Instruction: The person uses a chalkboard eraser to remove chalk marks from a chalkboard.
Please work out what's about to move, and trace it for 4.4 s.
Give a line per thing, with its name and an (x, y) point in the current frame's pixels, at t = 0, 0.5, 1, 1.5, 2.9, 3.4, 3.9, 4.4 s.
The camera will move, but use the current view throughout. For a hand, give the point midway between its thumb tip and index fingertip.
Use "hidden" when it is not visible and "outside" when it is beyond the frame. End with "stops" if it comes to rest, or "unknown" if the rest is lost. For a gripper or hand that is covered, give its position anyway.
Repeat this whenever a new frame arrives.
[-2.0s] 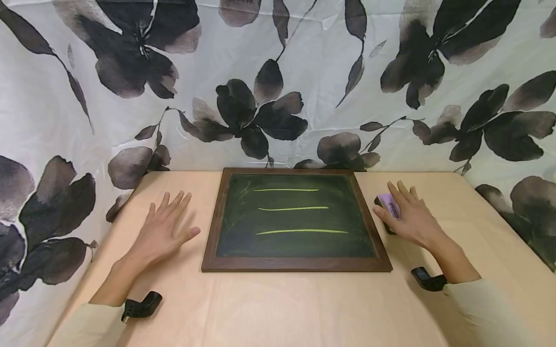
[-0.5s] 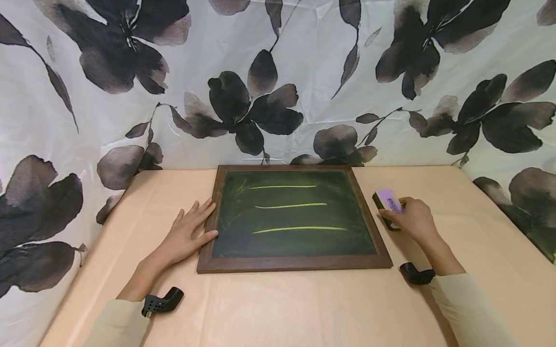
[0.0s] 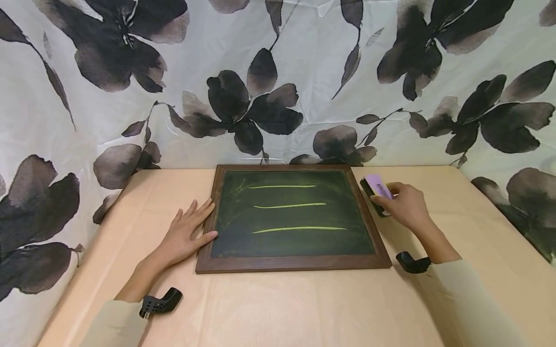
purple and black chalkboard eraser: (376, 192) (337, 183) (329, 183) (306, 179) (247, 184) (284, 178) (326, 178) (332, 178)
right hand: (387, 190) (345, 183) (337, 182) (312, 183) (254, 187) (289, 180) (332, 178) (338, 177)

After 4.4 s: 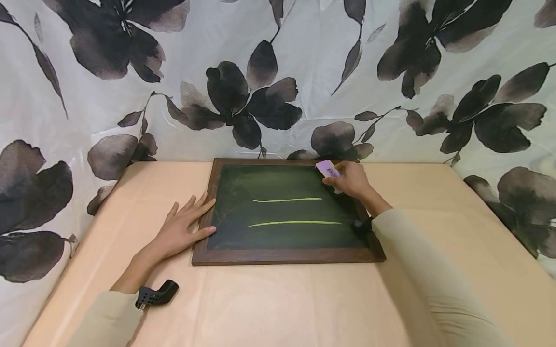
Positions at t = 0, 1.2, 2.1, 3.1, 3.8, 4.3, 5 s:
purple and black chalkboard eraser: (330, 174) (259, 173) (257, 173) (340, 190) (334, 193) (318, 193) (266, 190)
right hand: (336, 174) (265, 175) (262, 175) (349, 187) (341, 189) (325, 189) (272, 191)

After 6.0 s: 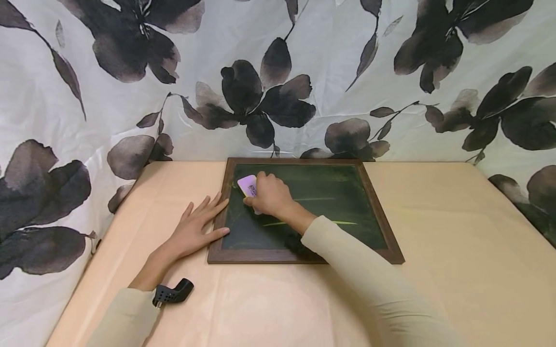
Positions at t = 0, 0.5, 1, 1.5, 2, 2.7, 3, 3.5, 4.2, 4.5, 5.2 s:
purple and black chalkboard eraser: (250, 191) (306, 183) (338, 183) (342, 182) (334, 182) (275, 184) (250, 189) (253, 191) (317, 184) (337, 184) (364, 194)
right hand: (259, 192) (314, 185) (347, 184) (349, 182) (340, 184) (282, 186) (256, 190) (260, 193) (324, 184) (345, 187) (372, 192)

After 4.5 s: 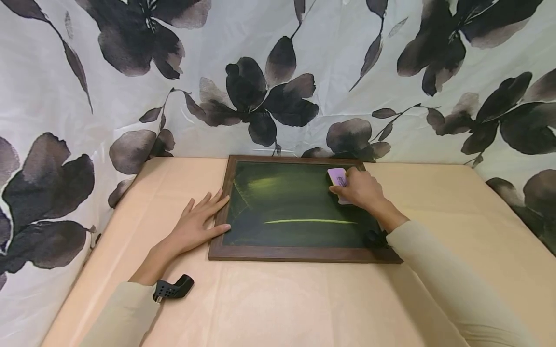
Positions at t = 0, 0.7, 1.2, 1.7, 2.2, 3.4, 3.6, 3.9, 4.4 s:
purple and black chalkboard eraser: (339, 183) (365, 194) (367, 211) (360, 210) (326, 208) (253, 203) (248, 205) (245, 208) (293, 203)
right hand: (346, 187) (373, 192) (375, 207) (368, 207) (334, 204) (259, 206) (256, 207) (254, 208) (300, 203)

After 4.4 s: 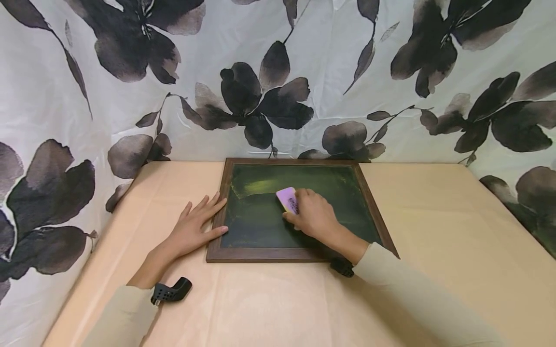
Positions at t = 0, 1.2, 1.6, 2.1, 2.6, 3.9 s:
purple and black chalkboard eraser: (289, 204) (351, 207) (331, 199) (284, 189) (257, 192) (352, 216)
right hand: (297, 204) (359, 210) (339, 199) (292, 190) (263, 195) (358, 216)

